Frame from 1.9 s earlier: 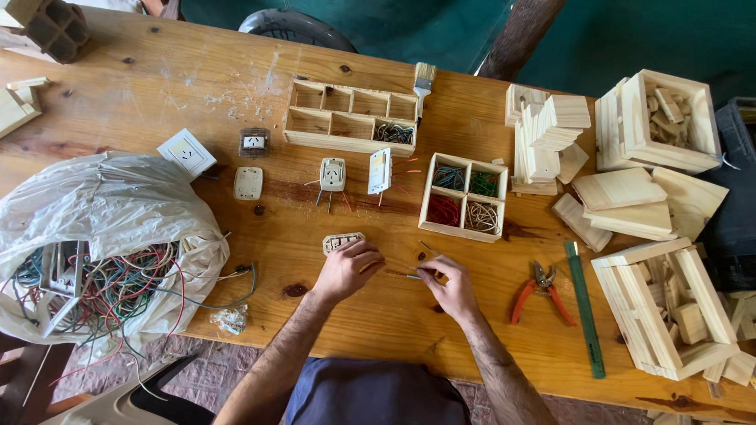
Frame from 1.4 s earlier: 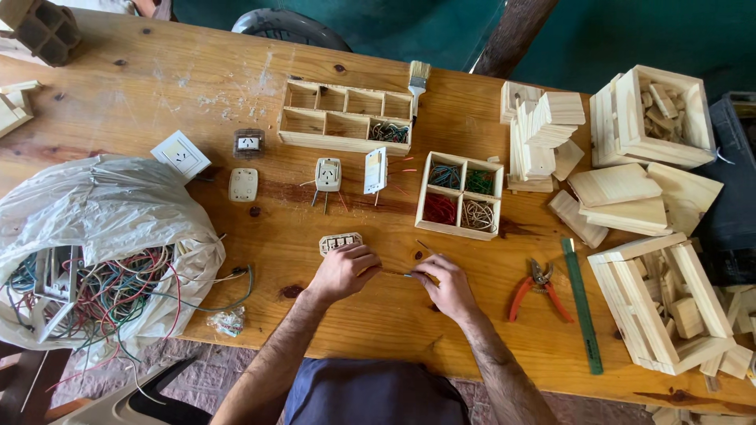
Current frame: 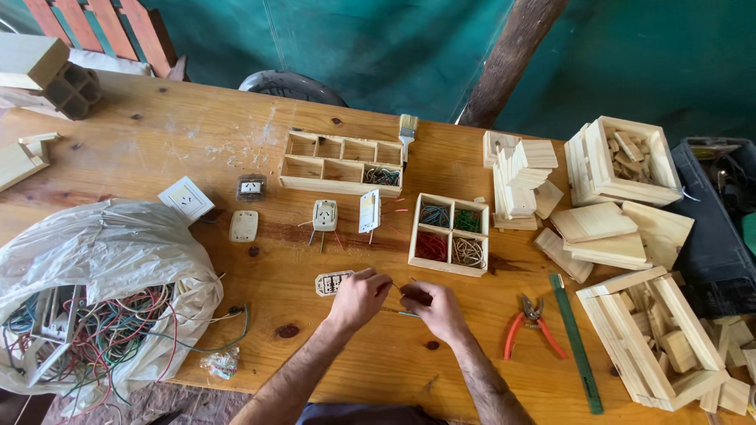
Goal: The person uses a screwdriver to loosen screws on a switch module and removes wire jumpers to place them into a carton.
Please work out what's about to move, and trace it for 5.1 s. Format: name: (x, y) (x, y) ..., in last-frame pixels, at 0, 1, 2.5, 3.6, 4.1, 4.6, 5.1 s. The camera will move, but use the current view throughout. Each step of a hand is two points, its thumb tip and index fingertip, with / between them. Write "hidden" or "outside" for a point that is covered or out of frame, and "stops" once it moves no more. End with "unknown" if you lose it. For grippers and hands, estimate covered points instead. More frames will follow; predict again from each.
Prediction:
short grey-blue wire jumpers: (408, 313) (387, 299) stops
left hand: (388, 285)/(389, 284) (386, 284)/(387, 278) (392, 309)/(390, 304) (385, 297)/(386, 286) (386, 303)/(387, 296) (383, 304)/(384, 295) (381, 304)/(383, 289)

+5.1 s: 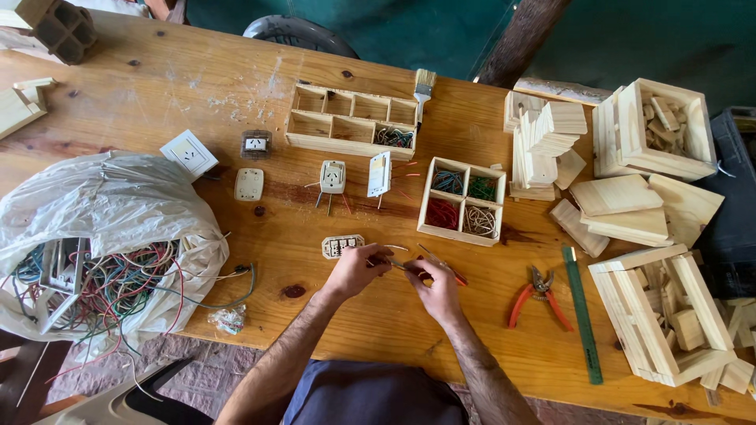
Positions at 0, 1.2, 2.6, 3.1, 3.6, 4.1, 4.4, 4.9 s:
thin white wire jumper: (391, 247) (392, 251) (411, 246) (404, 249) (401, 249) (398, 255) (396, 254) (404, 251)
left hand: (388, 268)/(390, 254) (381, 251)/(379, 258) (398, 250)/(399, 247) (392, 251)/(395, 246) (390, 251)/(392, 244) (391, 256)/(390, 249) (388, 255)/(387, 249) (393, 251)/(393, 248)
right hand: (403, 273)/(402, 263) (394, 263)/(397, 254) (415, 252)/(414, 247) (412, 252)/(412, 250) (409, 252)/(408, 249) (406, 258)/(403, 258) (401, 259)/(400, 258) (409, 256)/(409, 254)

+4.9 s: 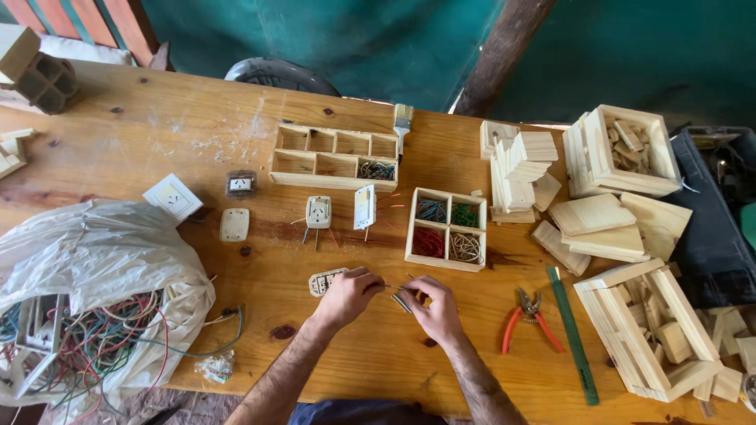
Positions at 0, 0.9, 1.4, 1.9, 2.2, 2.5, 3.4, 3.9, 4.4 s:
thin white wire jumper: (393, 286) (465, 250) hidden hidden hidden hidden hidden hidden hidden
short grey-blue wire jumpers: (402, 303) (402, 303) (406, 305) (405, 297) (408, 292) (409, 278) (444, 233) hidden hidden
left hand: (383, 286)/(383, 283) (394, 303)/(395, 296) (393, 303)/(392, 300) (398, 299)/(398, 292) (398, 293)/(398, 285) (397, 291)/(397, 274) (380, 300)/(382, 298) (341, 310)/(338, 314) (313, 310)/(297, 283)
right hand: (399, 291)/(399, 289) (467, 273)/(466, 268) (408, 311)/(410, 304) (412, 300)/(409, 297) (416, 295)/(412, 290) (419, 286)/(418, 280) (435, 241)/(435, 236) (354, 297)/(355, 276) (334, 297)/(338, 275)

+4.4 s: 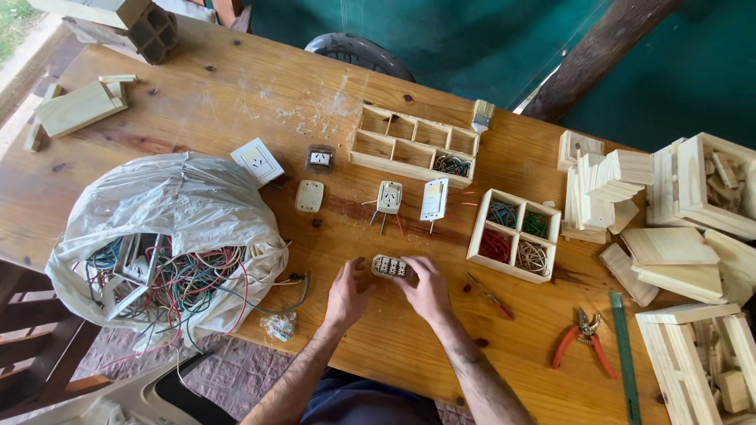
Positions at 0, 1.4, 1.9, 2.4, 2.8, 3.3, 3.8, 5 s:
cream triple socket module: (391, 267) (414, 275) (420, 276) (421, 280) (418, 280) (422, 281) (423, 286) (429, 284)
left hand: (374, 288)/(362, 259) (411, 268)/(417, 260) (411, 256)/(423, 259) (414, 272)/(418, 260) (410, 286)/(413, 264) (419, 298)/(421, 270) (428, 301)/(426, 276) (430, 279)/(430, 271)
right hand: (395, 279)/(401, 259) (432, 279)/(424, 287) (434, 281)/(432, 283) (443, 285)/(438, 282) (435, 284)/(435, 277) (431, 285)/(433, 277) (430, 289)/(434, 278) (440, 289)/(440, 283)

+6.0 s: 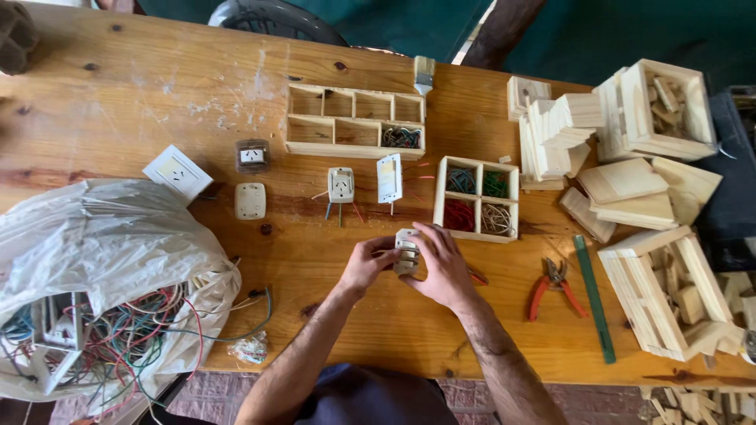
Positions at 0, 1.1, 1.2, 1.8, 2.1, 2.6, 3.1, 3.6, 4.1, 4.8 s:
cream triple socket module: (406, 253) (418, 237) (420, 238) (425, 230) (429, 216) (422, 200) (421, 197) (445, 203) (419, 199) (417, 200)
white switch module with wire jumpers: (389, 178) (389, 178) (389, 178) (391, 187) (383, 190) (354, 192) (351, 212) (359, 221) (358, 222) (368, 230)
left hand: (406, 250)/(403, 239) (393, 209)/(401, 165) (392, 205)/(405, 167) (392, 215)/(407, 182) (388, 221)/(394, 165) (363, 224)/(359, 160) (366, 242)/(355, 179) (373, 250)/(365, 191) (369, 256)/(360, 192) (385, 268)/(360, 193)
right hand: (404, 277)/(407, 238) (414, 259)/(423, 220) (415, 260)/(425, 220) (416, 253)/(429, 213) (421, 240)/(437, 193) (421, 223)/(428, 170) (425, 221)/(428, 169) (480, 216)/(426, 178) (415, 220)/(416, 176) (402, 215)/(400, 198)

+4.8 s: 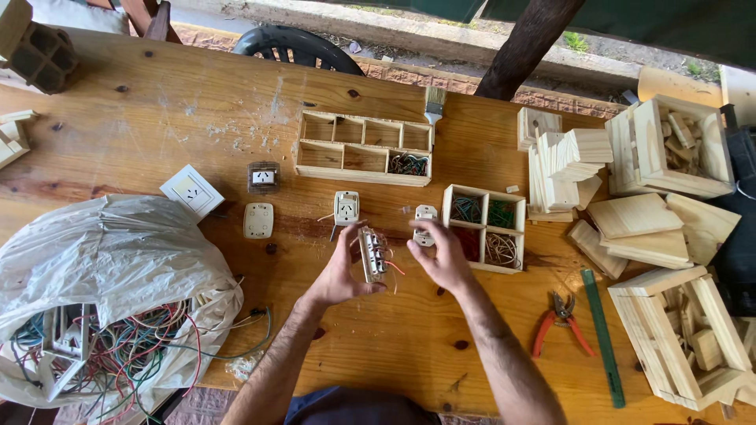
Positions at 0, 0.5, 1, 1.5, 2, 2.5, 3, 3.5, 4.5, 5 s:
white switch module with wire jumpers: (372, 256) (386, 292) (401, 308) (399, 316) (402, 318) stops
red-handled screwdriver: (465, 295) (465, 295) (465, 295) (465, 295) (461, 300) (444, 310) (444, 307) (444, 310) (438, 305) (439, 304)
left hand: (387, 296)/(366, 219) (394, 327)/(380, 258) (371, 339)/(369, 270) (389, 346)/(401, 294) (393, 337)/(400, 299) (397, 339)/(404, 297) stops
right hand: (408, 242)/(407, 225) (405, 292)/(406, 272) (414, 311)/(422, 294) (414, 310)/(419, 304) (463, 305)/(465, 298) (449, 316)/(445, 309) (447, 316)/(447, 309) (445, 316)/(449, 316) (440, 313)/(442, 310) (438, 311)/(442, 307)

